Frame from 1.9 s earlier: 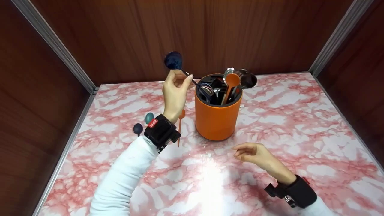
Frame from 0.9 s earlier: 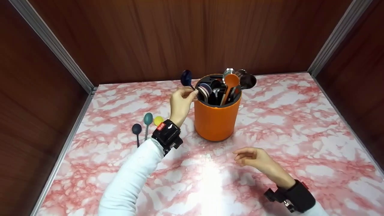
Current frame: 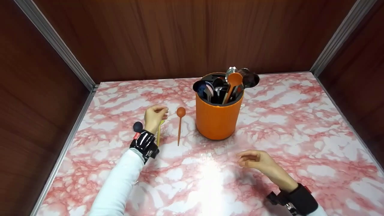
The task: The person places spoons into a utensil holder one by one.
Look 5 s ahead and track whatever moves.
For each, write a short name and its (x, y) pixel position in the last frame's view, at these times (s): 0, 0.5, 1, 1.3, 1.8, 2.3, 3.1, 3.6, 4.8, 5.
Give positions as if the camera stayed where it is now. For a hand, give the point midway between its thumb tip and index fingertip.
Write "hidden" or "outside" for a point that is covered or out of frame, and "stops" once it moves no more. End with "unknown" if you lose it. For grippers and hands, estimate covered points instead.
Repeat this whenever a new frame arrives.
yellow plastic spoon: (159, 134) (159, 134) (159, 134) (159, 132) (162, 134) (166, 138) (180, 145) (190, 148) (207, 152) (207, 151)
left hand: (170, 106) (163, 116) (162, 123) (163, 125) (166, 129) (170, 134) (184, 139) (192, 142) (208, 146) (208, 145)
right hand: (242, 157) (246, 158) (248, 159) (249, 160) (249, 161) (248, 162) (244, 162) (238, 161) (224, 165) (225, 165)

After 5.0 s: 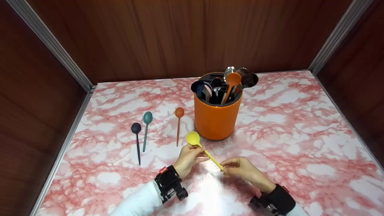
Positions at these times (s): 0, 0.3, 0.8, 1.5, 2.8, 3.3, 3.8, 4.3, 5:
yellow plastic spoon: (206, 152) (207, 148) (207, 139) (211, 126) (194, 80) (201, 85) (207, 96) (216, 101) (216, 101)
left hand: (207, 146) (208, 142) (209, 133) (211, 118) (198, 76) (204, 83) (209, 91) (193, 102) (183, 110)
right hand: (224, 166) (225, 163) (226, 155) (232, 149) (237, 155) (238, 156) (238, 156) stops

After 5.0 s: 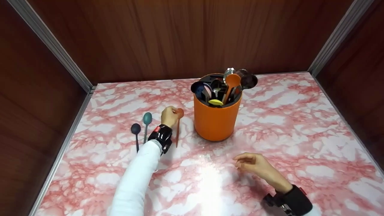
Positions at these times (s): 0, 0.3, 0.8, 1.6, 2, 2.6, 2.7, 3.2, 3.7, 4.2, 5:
orange plastic spoon: (178, 126) (178, 126) (179, 125) (181, 130) (183, 133) (192, 139) (194, 141) (197, 142) (198, 140) (202, 137) (204, 125)
left hand: (183, 111) (180, 116) (179, 121) (184, 127) (188, 129) (196, 134) (197, 135) (201, 137) (202, 135) (204, 130) (205, 117)
right hand: (238, 160) (240, 160) (242, 160) (239, 160) (230, 157) (217, 152) (215, 152) (211, 152) (212, 151) (216, 148) (222, 135)

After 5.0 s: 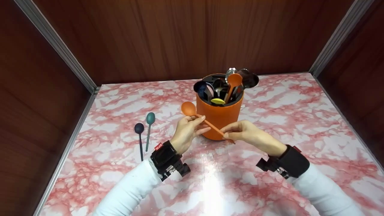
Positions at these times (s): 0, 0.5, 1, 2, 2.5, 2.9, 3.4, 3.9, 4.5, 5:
orange plastic spoon: (206, 122) (206, 110) (195, 89) (198, 94) (214, 99) stops
left hand: (207, 115) (208, 103) (199, 85) (202, 87) (192, 103) (167, 108) (149, 117) (143, 126) (142, 133) (145, 135)
right hand: (224, 133) (228, 124) (232, 128) (243, 136) (242, 138) (245, 141) (247, 145) (249, 147) (249, 150) (249, 152)

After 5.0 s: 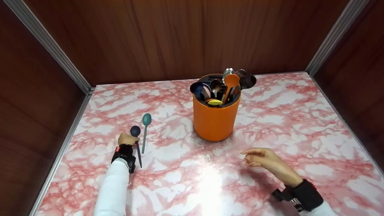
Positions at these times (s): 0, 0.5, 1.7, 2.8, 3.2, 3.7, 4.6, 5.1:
dark navy plastic spoon: (137, 145) (142, 143) (185, 150) (205, 155) (207, 153) (208, 147) (208, 130) (204, 116)
left hand: (142, 137) (145, 136) (186, 142) (205, 148) (206, 145) (208, 138) (208, 122) (204, 109)
right hand: (247, 153) (245, 155) (231, 157) (220, 167) (222, 166) (225, 158) (228, 141) (233, 134)

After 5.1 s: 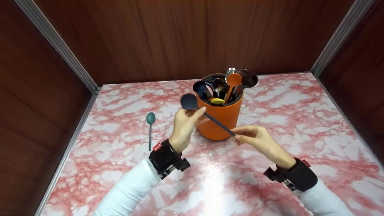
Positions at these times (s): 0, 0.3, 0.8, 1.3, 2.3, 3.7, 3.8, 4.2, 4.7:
dark navy plastic spoon: (206, 115) (198, 104) (182, 85) (189, 89) (204, 94) stops
left hand: (206, 107) (199, 97) (185, 80) (189, 80) (206, 99) (159, 117) (157, 118) (153, 124) (153, 128)
right hand: (235, 133) (238, 136) (241, 143) (241, 147) (242, 149) (249, 152) stops

